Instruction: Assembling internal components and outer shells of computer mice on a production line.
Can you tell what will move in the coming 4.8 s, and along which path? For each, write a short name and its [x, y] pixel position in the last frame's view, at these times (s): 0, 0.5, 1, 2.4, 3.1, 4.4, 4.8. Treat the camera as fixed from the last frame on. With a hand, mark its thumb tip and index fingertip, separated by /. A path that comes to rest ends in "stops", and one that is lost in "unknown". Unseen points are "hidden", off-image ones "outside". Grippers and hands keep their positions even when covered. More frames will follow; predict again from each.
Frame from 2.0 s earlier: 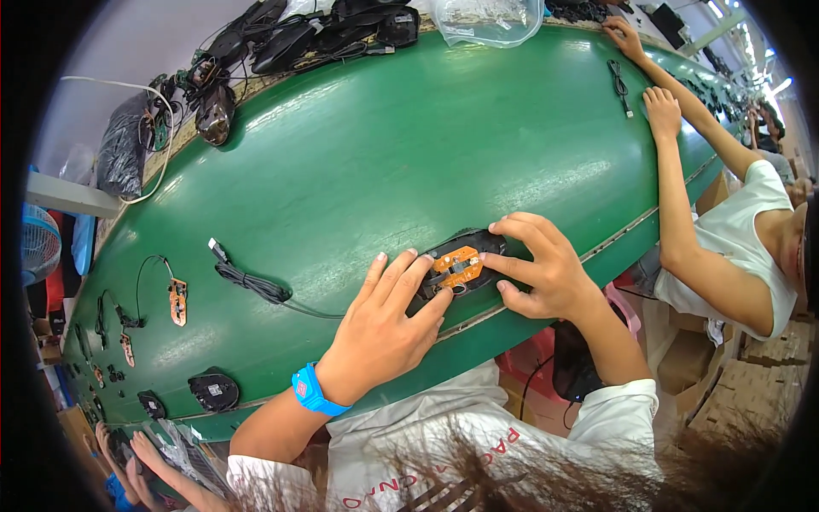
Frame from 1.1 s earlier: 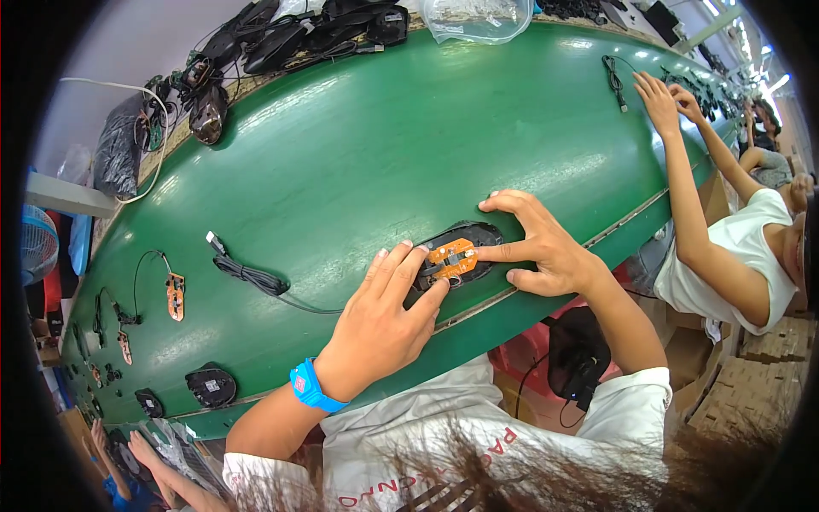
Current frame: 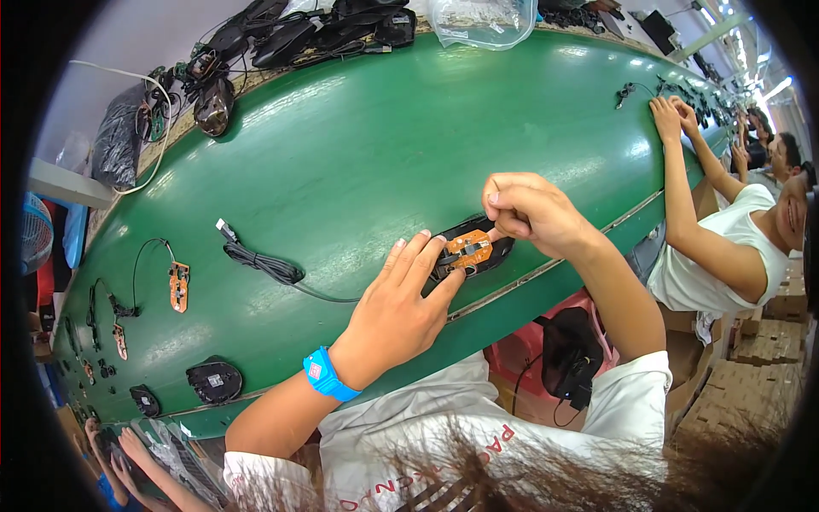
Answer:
black mouse base fitted with wired orange board: [466, 251] [475, 250] [479, 245] [493, 242] [496, 264] [477, 292] [477, 292]
black mouse bottom shell: [215, 380] [215, 380] [215, 380] [215, 380] [215, 380] [244, 374] [227, 390]
left hand: [440, 303]/[459, 271] [446, 302]/[466, 271] [450, 297]/[471, 268] [465, 284]/[489, 259] [400, 388]/[431, 350] [284, 388]/[258, 363] [257, 390]/[228, 363]
right hand: [490, 190]/[497, 216] [494, 189]/[497, 205] [522, 271]/[503, 254] [540, 265]/[516, 247] [553, 296]/[541, 276] [334, 354]/[344, 357] [329, 352]/[343, 352]

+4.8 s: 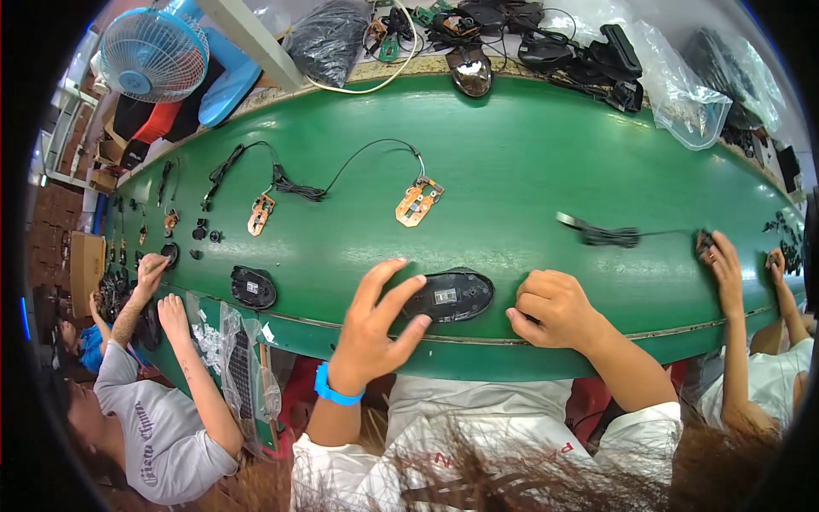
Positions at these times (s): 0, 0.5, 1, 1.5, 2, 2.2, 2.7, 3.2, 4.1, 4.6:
black mouse bottom shell: [447, 296] [464, 309] [464, 309] [464, 309] [464, 309] [464, 309] [477, 311] [537, 287] [601, 296] [601, 296]
orange circuit board with USB cable: [418, 201] [421, 204] [433, 209] [450, 219] [469, 220] [503, 232] [511, 245] [567, 253] [571, 272] [563, 266]
left hand: [425, 319]/[422, 281] [421, 218]/[417, 166] [428, 232]/[423, 176] [444, 244]/[433, 179] [466, 244]/[447, 192] [447, 239]/[443, 185] [450, 326]/[447, 269] [521, 301]/[518, 258] [504, 269]/[504, 265] [507, 266]/[505, 263]
right hand: [511, 311]/[529, 313] [512, 305]/[534, 309] [513, 303]/[533, 306] [505, 279]/[512, 265] [480, 226]/[491, 207] [507, 227]/[505, 206] [504, 255]/[505, 222] [556, 270]/[559, 223] [568, 286]/[574, 251] [561, 285]/[572, 250]

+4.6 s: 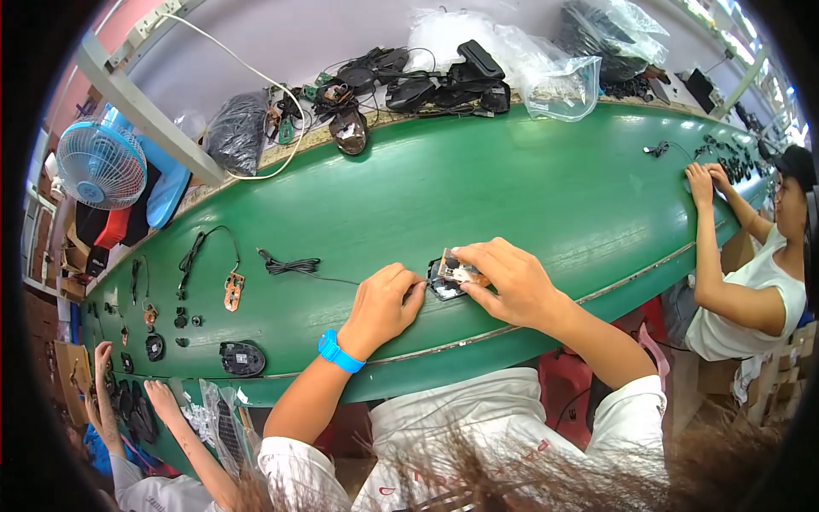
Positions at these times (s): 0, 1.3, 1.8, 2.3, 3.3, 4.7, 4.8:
black mouse bottom shell: [456, 275] [456, 275] [456, 275] [456, 275] [487, 256] [489, 224] [490, 226]
orange circuit board with USB cable: [462, 270] [481, 273] [503, 274] [497, 277] [497, 261] [491, 274] [491, 275]
left hand: [420, 287]/[418, 285] [438, 279]/[431, 280] [444, 278]/[433, 279] [448, 288]/[451, 271] [464, 304]/[472, 274] [444, 310]/[466, 280] [444, 311]/[466, 281]
right hand: [466, 286]/[458, 254] [475, 293]/[472, 259] [499, 299]/[498, 273] [508, 292]/[502, 266] [511, 276]/[501, 256] [521, 294]/[503, 276] [523, 299]/[503, 276]

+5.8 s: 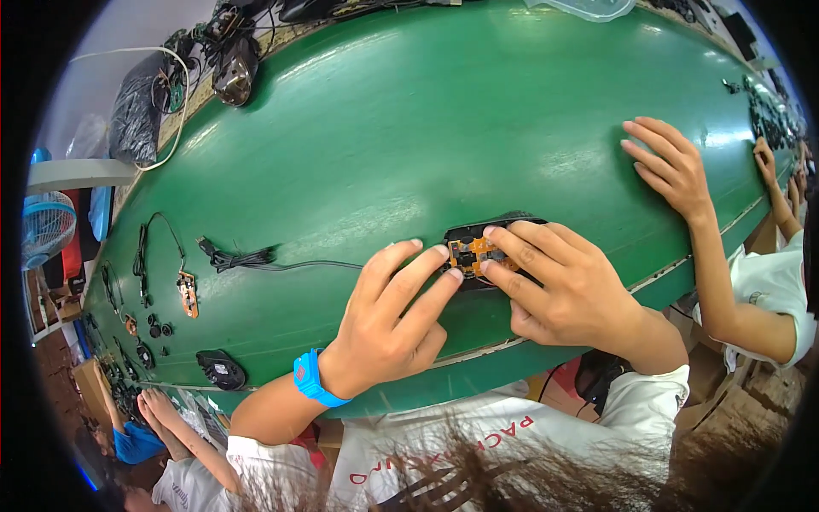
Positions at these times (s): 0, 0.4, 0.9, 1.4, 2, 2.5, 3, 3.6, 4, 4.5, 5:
black mouse bottom shell: [490, 251] [495, 247] [504, 248] [508, 246] [513, 246] [518, 245] [524, 236] [533, 233] [538, 229] [560, 231] [570, 252]
orange circuit board with USB cable: [480, 256] [497, 250] [507, 251] [509, 249] [516, 249] [520, 248] [526, 239] [537, 237] [542, 233] [557, 232] [565, 252]
left hand: [416, 311]/[453, 273] [444, 300]/[482, 266] [451, 302]/[486, 266] [453, 302]/[490, 264] [455, 301]/[489, 265] [460, 301]/[491, 264] [475, 295]/[506, 255] [483, 294]/[516, 250] [489, 289]/[524, 245] [502, 274]/[540, 235] [428, 333]/[476, 288]
right hand: [523, 294]/[496, 263] [528, 288]/[504, 263] [551, 286]/[538, 263] [549, 290]/[538, 262] [561, 282]/[547, 259] [565, 279]/[552, 256] [562, 273]/[547, 249] [559, 289]/[547, 267] [559, 282]/[547, 264] [612, 197]/[611, 189] [610, 178]/[611, 176]

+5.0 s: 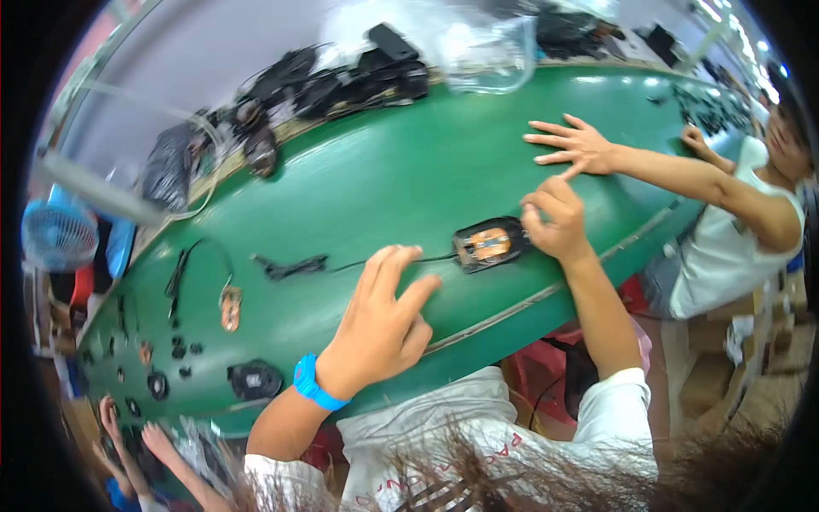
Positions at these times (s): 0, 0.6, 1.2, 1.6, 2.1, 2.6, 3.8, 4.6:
black mouse bottom shell: [256, 380] [266, 373] [302, 353] [305, 353] [307, 351] [310, 353] [316, 355] [322, 351]
left hand: [411, 318]/[437, 280] [281, 391]/[241, 355] [321, 376]/[292, 352] [326, 378]/[301, 353] [313, 385]/[278, 355] [325, 392]/[292, 354] [311, 388]/[276, 352] [328, 373]/[294, 342]
right hand: [533, 207]/[532, 205] [556, 202]/[551, 201] [558, 202]/[552, 201] [562, 201]/[557, 200] [558, 367]/[551, 366] [723, 286]/[716, 285] [508, 301]/[508, 280] [502, 71]/[497, 58]

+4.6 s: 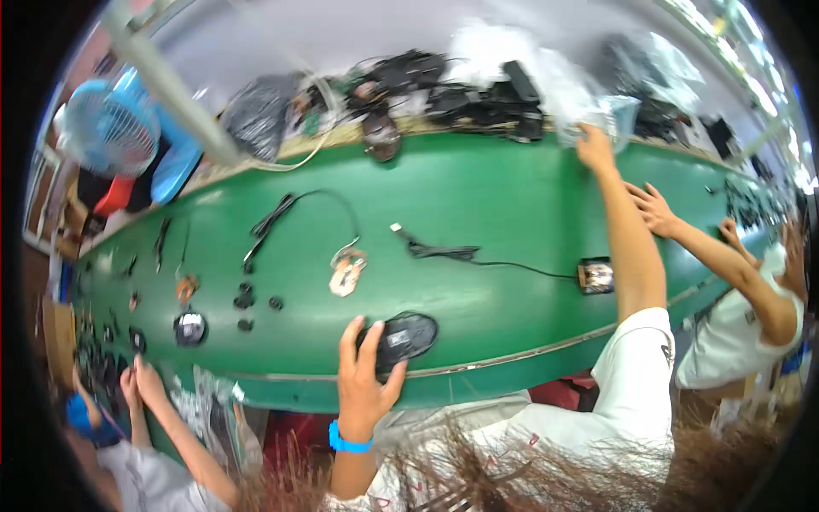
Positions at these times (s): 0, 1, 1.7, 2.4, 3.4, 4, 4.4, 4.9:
black mouse bottom shell: [399, 340] hidden [416, 339] [416, 339] [440, 334] [472, 304] [476, 304] [479, 303]
orange circuit board with USB cable: [347, 271] [347, 271] [360, 273] [435, 247] [474, 258] [505, 242] stops
right hand: [579, 134]/[576, 122] [589, 118]/[592, 113] [379, 299]/[363, 282] [448, 261]/[450, 238] [483, 271]/[479, 244] [509, 262]/[511, 227] stops

